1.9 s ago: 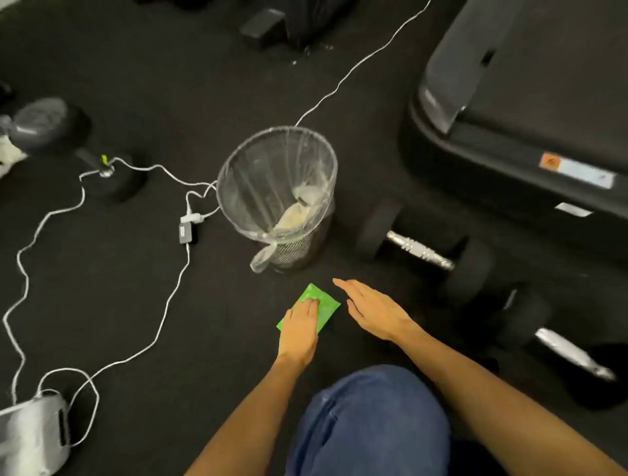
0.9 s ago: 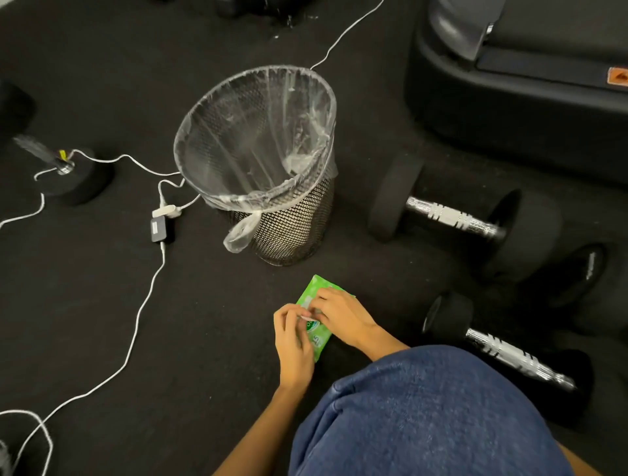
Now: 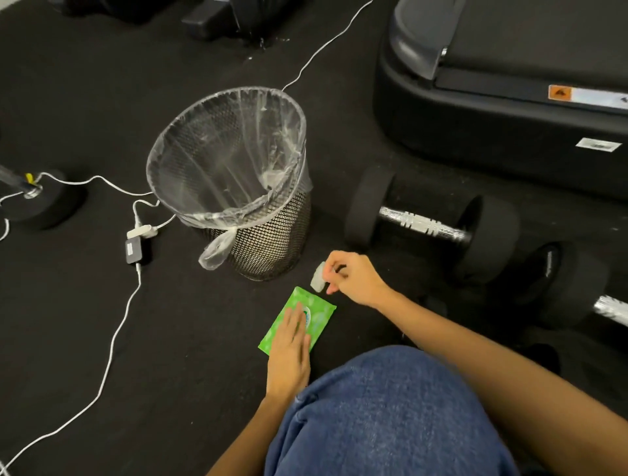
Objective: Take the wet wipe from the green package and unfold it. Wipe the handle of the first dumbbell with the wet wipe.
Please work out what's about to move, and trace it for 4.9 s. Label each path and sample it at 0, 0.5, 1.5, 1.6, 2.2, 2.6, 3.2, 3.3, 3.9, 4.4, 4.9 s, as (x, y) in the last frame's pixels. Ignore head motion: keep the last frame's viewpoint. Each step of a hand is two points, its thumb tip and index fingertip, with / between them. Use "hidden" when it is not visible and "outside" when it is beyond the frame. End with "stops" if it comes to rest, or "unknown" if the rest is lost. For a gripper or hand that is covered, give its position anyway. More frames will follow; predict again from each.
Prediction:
white wet wipe: (319, 277) (373, 225) (425, 226) (430, 226) (417, 217) (429, 197) (397, 211) (396, 212) (392, 211) (400, 209) (399, 211)
green wet wipe package: (297, 323) (333, 312) stops
left hand: (308, 333)/(306, 311) (371, 230)/(359, 217) (426, 234)/(416, 211) (426, 239)/(418, 216) (418, 224)/(396, 191) (372, 187)/(371, 177) (384, 180)/(384, 165) (382, 181)/(384, 167) (380, 183)/(383, 169) (382, 184)/(382, 168) (381, 188)/(383, 172)
right hand: (329, 275)/(329, 276) (390, 219)/(379, 209) (442, 212)/(439, 210) (447, 204)/(445, 203) (431, 228)/(427, 201) (431, 200)/(435, 196) (406, 232)/(391, 205) (403, 228)/(392, 198) (392, 228)/(388, 199) (386, 236)/(386, 208) (392, 236)/(386, 206)

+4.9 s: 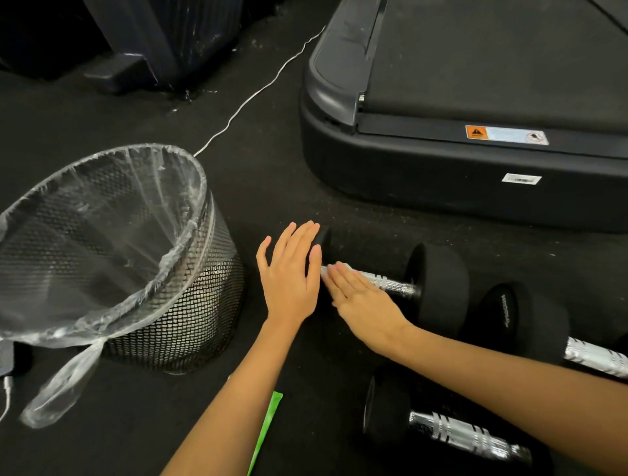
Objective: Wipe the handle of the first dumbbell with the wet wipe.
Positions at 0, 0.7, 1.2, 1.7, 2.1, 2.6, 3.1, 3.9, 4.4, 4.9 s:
white wet wipe: (339, 268) (335, 275) (332, 281) (332, 273) (331, 267) (339, 266) hidden hidden (325, 267) (333, 268)
left hand: (314, 245)/(314, 225) (308, 270)/(307, 246) (307, 268)/(307, 244) (310, 259)/(311, 238) (317, 235)/(317, 219) (315, 235)/(318, 220) (315, 239)/(318, 223) (308, 249)/(313, 229) stops
right hand: (335, 297)/(324, 265) (335, 298)/(318, 262) (335, 310)/(320, 275) (337, 296)/(318, 259) (340, 290)/(326, 261) (343, 301)/(326, 275) (336, 280)/(324, 245) (343, 291)/(333, 254) (333, 284)/(325, 256) (346, 278)/(339, 263)

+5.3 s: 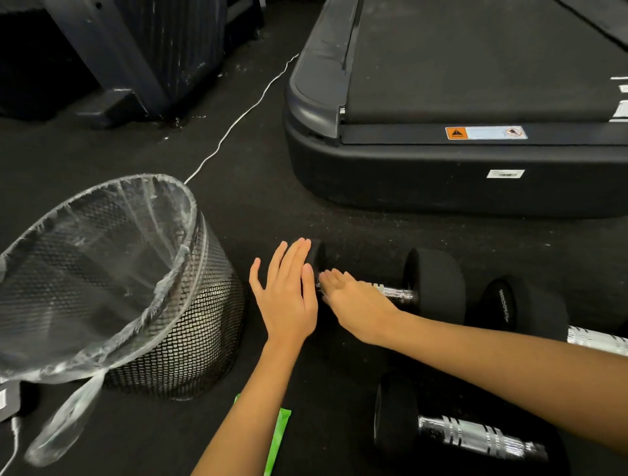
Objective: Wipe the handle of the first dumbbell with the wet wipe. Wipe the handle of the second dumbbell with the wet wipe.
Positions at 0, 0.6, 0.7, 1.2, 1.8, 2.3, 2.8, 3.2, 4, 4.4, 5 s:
white wet wipe: (336, 279) (346, 280) (352, 280) (324, 287) (331, 283) (333, 289) (331, 289) (341, 292) (329, 287) (372, 290) (382, 283)
left hand: (302, 264)/(304, 242) (304, 262)/(304, 240) (304, 262)/(305, 240) (302, 263)/(304, 241) (303, 265)/(304, 243) (304, 265)/(305, 243) (303, 263)/(304, 241) (304, 264)/(305, 242) (305, 263)/(306, 242) (355, 268)/(346, 240) (380, 268)/(387, 252)
right hand: (329, 296)/(317, 266) (336, 311)/(322, 279) (346, 311)/(330, 280) (328, 291)/(319, 265) (329, 282)/(328, 260) (342, 307)/(320, 279) (338, 313)/(320, 285) (348, 313)/(332, 284) (341, 306)/(320, 285) (373, 273)/(360, 280) (428, 246)/(438, 226)

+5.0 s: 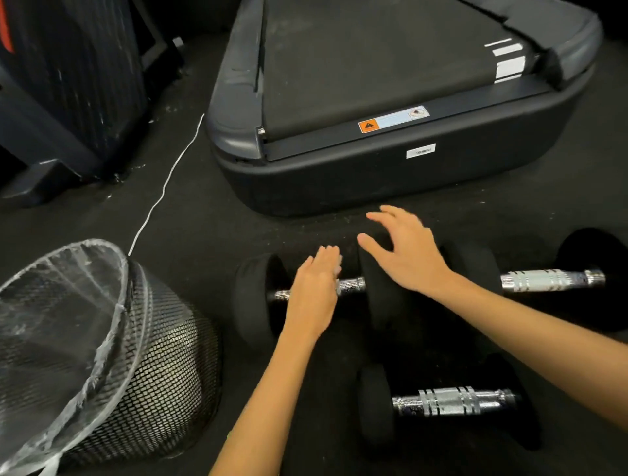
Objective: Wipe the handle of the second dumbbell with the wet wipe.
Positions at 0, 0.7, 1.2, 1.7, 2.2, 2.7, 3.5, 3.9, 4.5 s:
white wet wipe: (336, 283) (348, 283) (349, 290) (356, 279) (338, 276) (336, 285) (338, 286) (357, 288) (358, 289)
left hand: (329, 269)/(333, 252) (345, 315)/(348, 276) (343, 317)/(352, 280) (348, 302)/(351, 269) (336, 296)/(330, 274) (340, 286)/(334, 269) (339, 288)/(341, 268) (343, 289)/(350, 267) (342, 291)/(349, 269)
right hand: (362, 237)/(369, 215) (357, 244)/(366, 226) stops

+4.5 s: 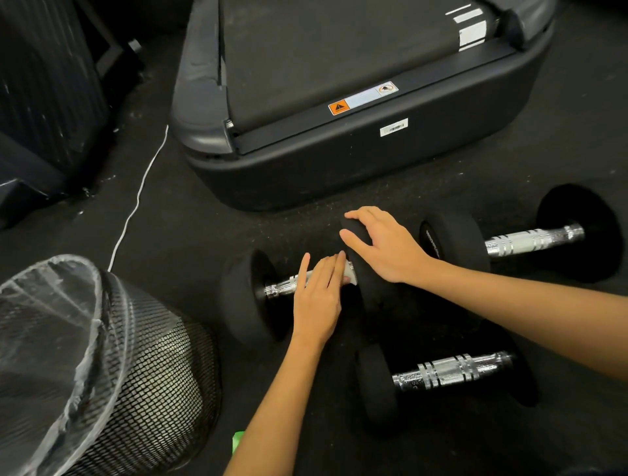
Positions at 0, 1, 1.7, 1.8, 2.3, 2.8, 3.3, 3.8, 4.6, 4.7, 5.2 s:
white wet wipe: (347, 273) (345, 271) (325, 279) (345, 271) (347, 264) (337, 288) (348, 281) (341, 270) (327, 305) (322, 305) (388, 335)
left hand: (332, 277)/(336, 253) (337, 274)/(340, 254) (321, 283)/(324, 261) (334, 280)/(341, 256) (338, 267)/(348, 273) (326, 297)/(338, 276) (335, 288)/(344, 264) (338, 275)/(337, 258) (325, 316)/(317, 298) (320, 314)/(312, 300) (405, 355)/(386, 320)
right hand: (343, 229)/(347, 212) (344, 229)/(348, 212) (344, 231)/(348, 214) (345, 231)/(348, 214) (345, 229)/(348, 213) (345, 230)/(348, 214) (344, 232)/(347, 214) (344, 232)/(348, 215) (351, 233)/(353, 207) (365, 246)/(356, 226) (394, 342)/(384, 332)

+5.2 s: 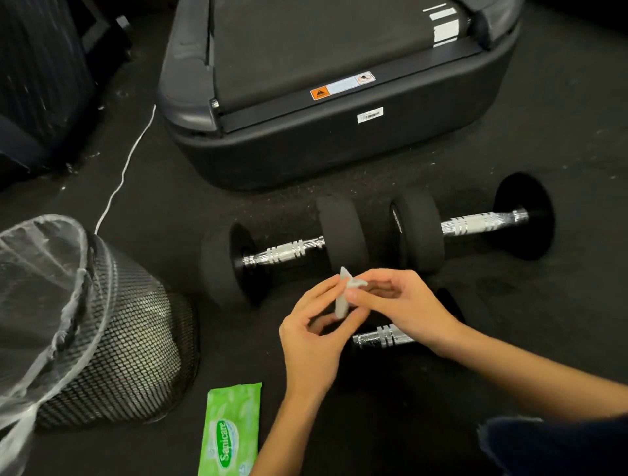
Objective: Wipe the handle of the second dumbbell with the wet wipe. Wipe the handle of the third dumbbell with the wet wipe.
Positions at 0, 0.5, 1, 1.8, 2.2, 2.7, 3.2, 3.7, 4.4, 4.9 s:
white wet wipe: (345, 292) (384, 328) (372, 343) (368, 344) (370, 344) (367, 344) (379, 341) (367, 343) stops
left hand: (359, 309)/(345, 280) (359, 315)/(348, 300) (361, 354)/(343, 314) (361, 357)/(344, 320) (363, 358)/(345, 319) (361, 360)/(341, 320) (357, 355)/(342, 313) stops
right hand: (349, 296)/(342, 289) (383, 323)/(394, 317) (398, 377)/(365, 345) (387, 360)/(356, 332) (387, 364)/(356, 342) (384, 358)/(355, 337) (391, 349)/(363, 323) (384, 351)/(356, 329) (384, 364)/(357, 339) (382, 354)/(353, 334)

